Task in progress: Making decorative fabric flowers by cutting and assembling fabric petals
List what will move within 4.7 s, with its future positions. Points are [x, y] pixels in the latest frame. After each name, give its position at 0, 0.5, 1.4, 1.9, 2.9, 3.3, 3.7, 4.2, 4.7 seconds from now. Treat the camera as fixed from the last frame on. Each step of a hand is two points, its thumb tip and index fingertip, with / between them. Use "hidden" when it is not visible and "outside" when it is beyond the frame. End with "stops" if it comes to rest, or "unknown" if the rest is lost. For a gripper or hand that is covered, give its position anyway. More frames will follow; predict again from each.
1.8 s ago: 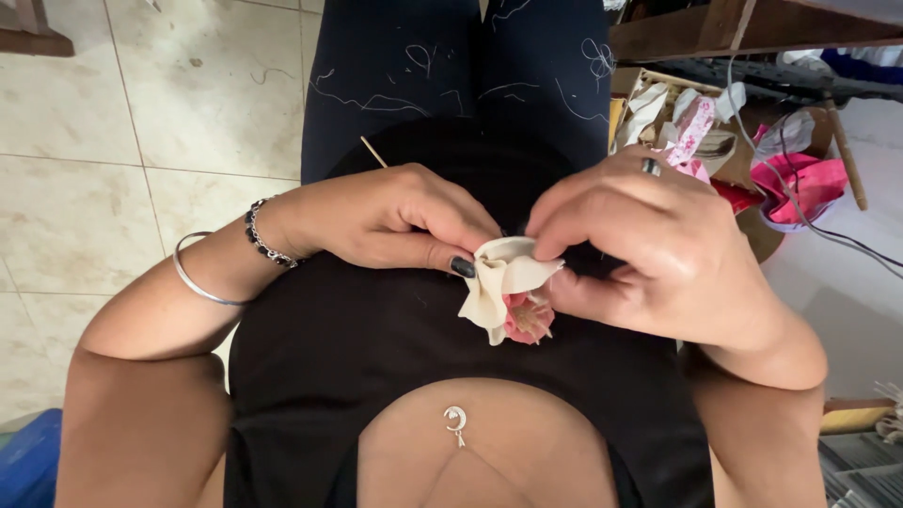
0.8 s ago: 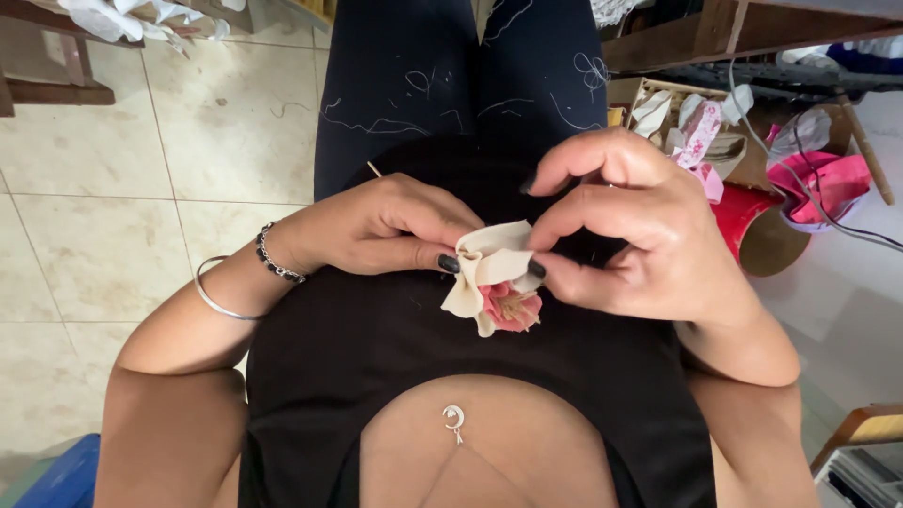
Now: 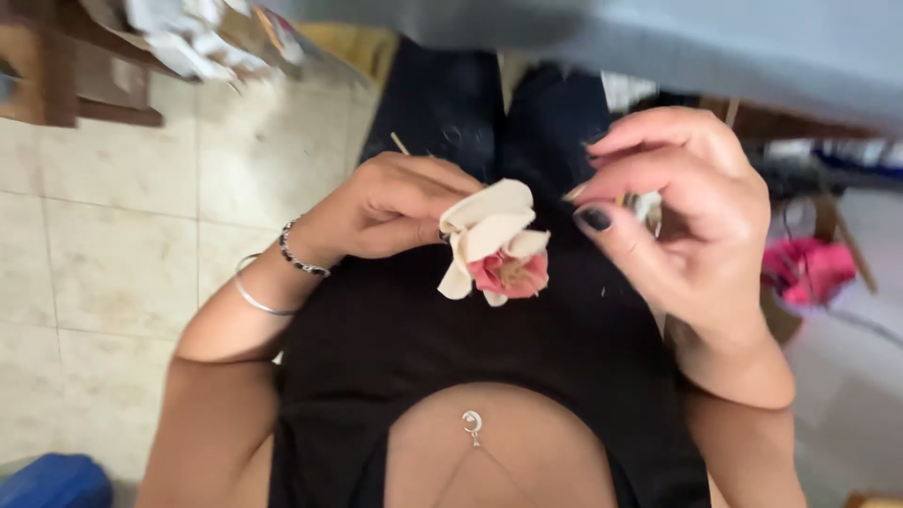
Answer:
cream and pink fabric flower on a stick: [494, 244] [459, 83] [489, 66] [496, 85] [482, 83] [320, 42] [281, 63] [286, 68] [367, 19]
short loose piece of white thread: hidden hidden hidden hidden hidden hidden [519, 102] [680, 104] outside
left hand: [447, 232]/[477, 224] [428, 115]/[439, 89] [453, 111]/[475, 68] [455, 136]/[480, 95] [430, 128]/[423, 93] [330, 137]/[246, 20] [302, 144]/[236, 81] [303, 143]/[260, 61] [303, 84]/[277, 56]
right hand: [590, 194]/[585, 196] [461, 141]/[492, 60] [520, 99]/[532, 82] [520, 106]/[533, 96] [550, 144]/[590, 85] [744, 92]/[734, 105] [534, 116]/[538, 93] [771, 58]/[767, 59] outside

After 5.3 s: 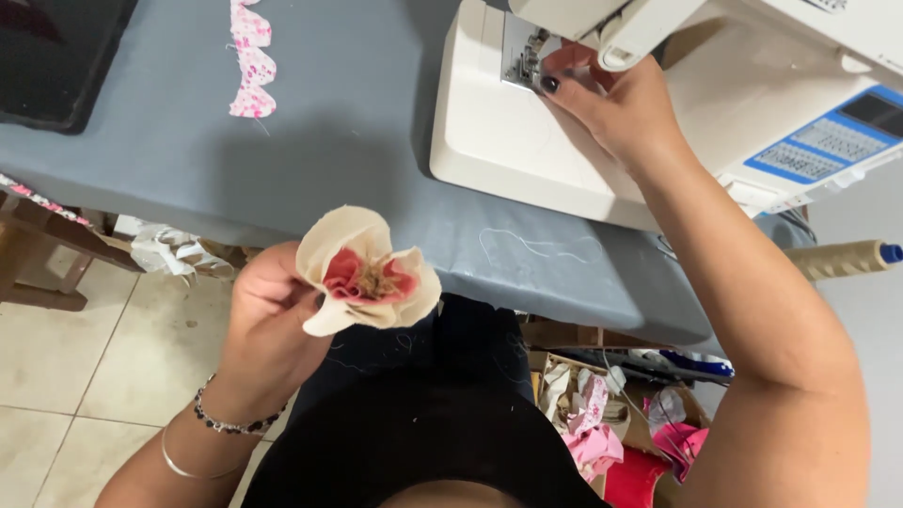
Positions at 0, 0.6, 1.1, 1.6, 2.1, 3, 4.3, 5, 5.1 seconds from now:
cream and pink fabric flower on a stick: [365, 272] [342, 257] [347, 270] [435, 289] [585, 323] [570, 303] [563, 332] [563, 320] [553, 305]
long white sewing machine thread: [542, 79] [565, 70] [569, 105] [538, 242] [548, 356] [541, 278] [531, 260] [525, 242] [526, 236]
left hand: [327, 298]/[335, 274] [317, 277]/[308, 265] [311, 292]/[316, 274] [396, 316]/[387, 298] [549, 330]/[548, 319] [538, 323]/[547, 315] [528, 333]/[529, 327] [510, 342]/[520, 318] [512, 356]/[517, 313]
right hand: [551, 87]/[555, 62] [574, 69]/[575, 68] [606, 130]/[577, 121] [572, 268]/[547, 278] [575, 412]/[556, 408] [605, 357]/[588, 351] [552, 275]/[534, 282] [557, 275]/[567, 273] [557, 283]/[565, 267]

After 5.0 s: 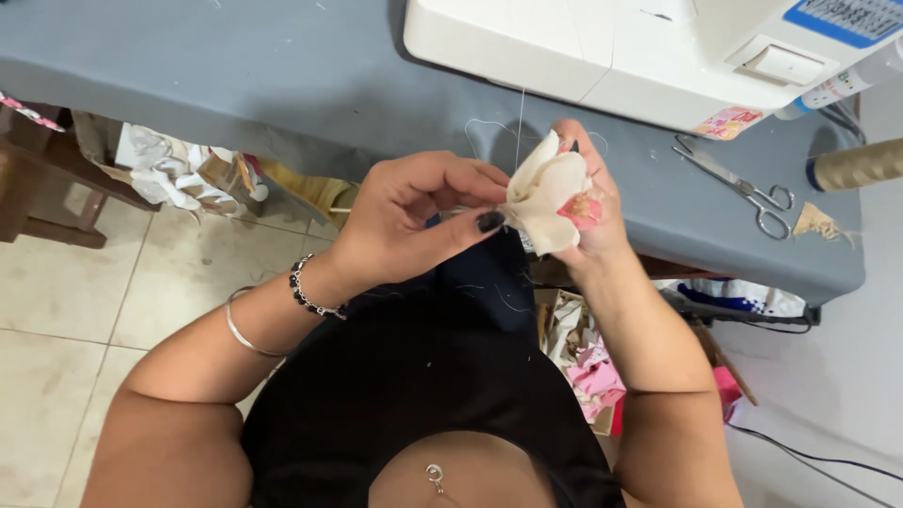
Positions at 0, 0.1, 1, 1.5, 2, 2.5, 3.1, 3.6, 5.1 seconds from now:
cream and pink fabric flower on a stick: [550, 195] [546, 192] [526, 131] [516, 107] [501, 144] [454, 183] [497, 184] [556, 163] [541, 197]
long white sewing machine thread: [519, 130] [520, 123] [539, 215] [498, 202] [527, 224] [502, 93] [514, 97] [524, 211] [494, 146]
left hand: [489, 220]/[502, 195] [493, 238]/[499, 191] [490, 177]/[479, 149] [479, 154]/[472, 131] [475, 183]/[449, 154] [429, 207]/[406, 183] [464, 204]/[444, 187] [505, 193]/[501, 170] [486, 205]/[495, 198]
right hand: [554, 166]/[567, 166] [554, 175]/[565, 159] [561, 245]/[555, 245] [505, 250]/[504, 245] [577, 230]/[568, 221] [531, 205]/[508, 182] [538, 198]/[522, 193] [529, 238]/[520, 226] [512, 97]/[504, 115]

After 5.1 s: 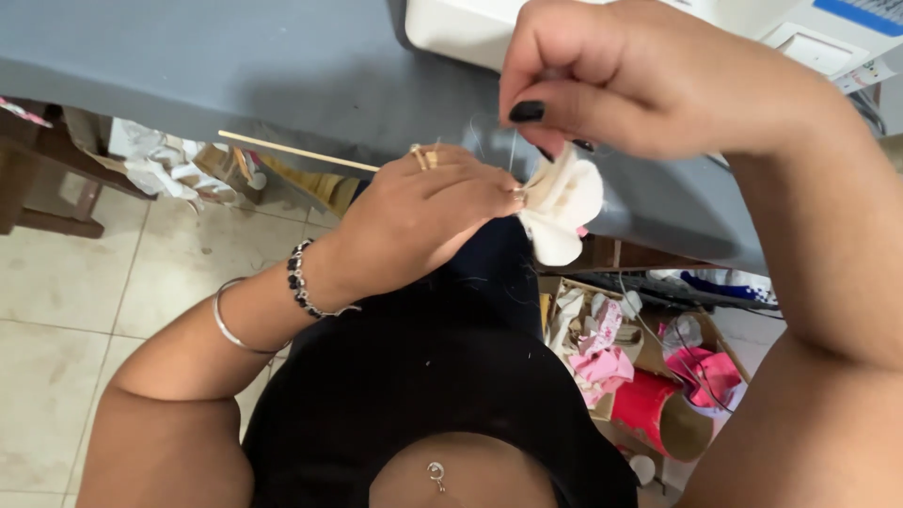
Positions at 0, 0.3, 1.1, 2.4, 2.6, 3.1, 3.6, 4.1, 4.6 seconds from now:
cream and pink fabric flower on a stick: [560, 205] [549, 205] [546, 160] [505, 206] [505, 217] [510, 232] [536, 189] [535, 179] [487, 180]
long white sewing machine thread: [512, 152] [511, 133] [529, 222] [509, 118] [506, 119] [502, 126] [507, 121] [510, 119] [494, 85]
left hand: [502, 213]/[511, 205] [484, 202]/[499, 201] [497, 185]/[489, 167] [468, 192]/[478, 158] [468, 174]/[488, 148] [500, 175]/[533, 156] [476, 199]/[484, 159] [480, 198]/[491, 174] [455, 197]/[450, 180]
right hand: [532, 101]/[523, 119] [536, 77]/[531, 92] [586, 241]/[569, 239] [504, 225]/[515, 209] [505, 231]/[505, 214] [501, 262]/[512, 228] [515, 221]/[531, 205] [503, 211]/[519, 180] [496, 198]/[511, 195]

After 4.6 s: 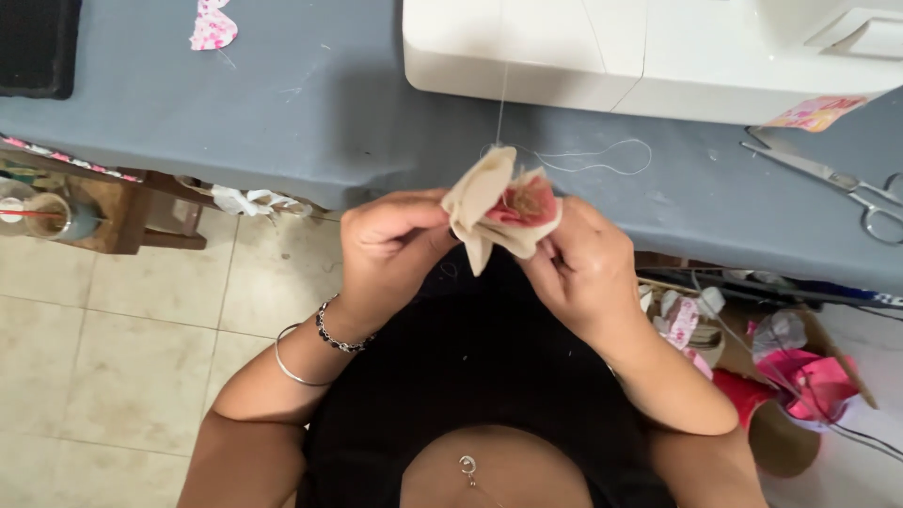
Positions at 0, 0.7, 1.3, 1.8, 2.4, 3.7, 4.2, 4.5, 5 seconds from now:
cream and pink fabric flower on a stick: [499, 209] [489, 169] [459, 138] [459, 131] [494, 144] [524, 223] [471, 142] [423, 135] [415, 151]
long white sewing machine thread: [501, 110] [499, 234] [491, 205] [500, 197] [466, 210] [464, 176] [462, 201] [461, 215] [460, 236]
left hand: [467, 229]/[459, 214] [456, 209]/[451, 181] [438, 198]/[439, 176] [441, 194]/[439, 174] [451, 185]/[439, 166] [456, 236]/[470, 210] [430, 200]/[419, 157] [396, 211]/[383, 164] [400, 223]/[383, 198]
right hand: [509, 228]/[528, 222] [526, 259]/[525, 251] [546, 182]/[549, 180] [575, 159]/[576, 170] [497, 230]/[481, 217] [469, 124]/[459, 138] [516, 149]/[532, 151] [479, 157]/[481, 123] [502, 264]/[499, 252]

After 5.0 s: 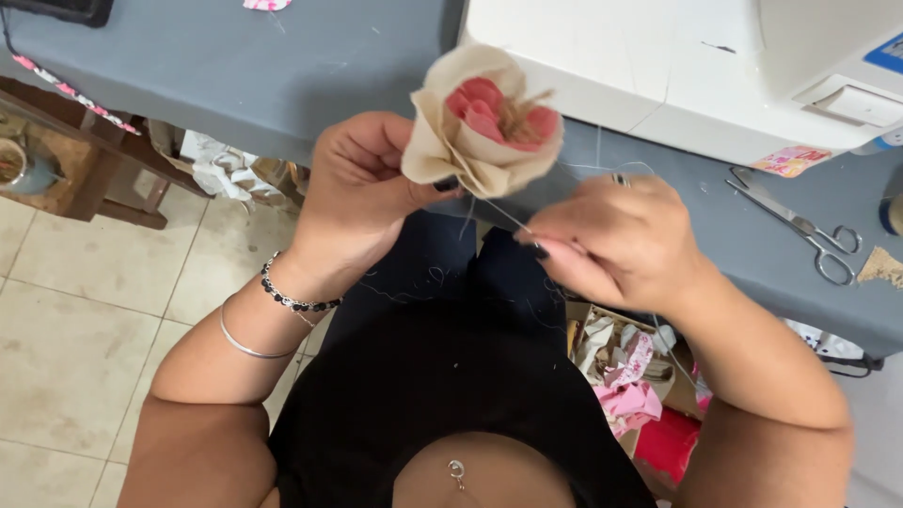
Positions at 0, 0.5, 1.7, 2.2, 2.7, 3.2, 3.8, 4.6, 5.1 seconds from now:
cream and pink fabric flower on a stick: [481, 121] [554, 207] [533, 80] [559, 110] [574, 190] [531, 110] [574, 107] [529, 107] [543, 94]
long white sewing machine thread: [501, 212] [536, 136] [521, 152] [527, 152] [533, 152] [521, 157] hidden hidden [538, 154]
left hand: [456, 186]/[440, 163] [508, 213]/[501, 204] [492, 130]/[478, 110] [505, 155]/[506, 126] [524, 203]/[532, 191] [486, 142]/[487, 130] [507, 158]/[510, 135] [494, 155]/[496, 149] [486, 147]/[488, 130]
right hand: [540, 240]/[533, 232] [550, 113]/[559, 108] [546, 180]/[546, 173] [551, 156]/[575, 169] [554, 116]/[553, 118] [544, 146]/[562, 169] [568, 155]/[575, 145] [532, 125]/[537, 167] [570, 155]/[569, 154]

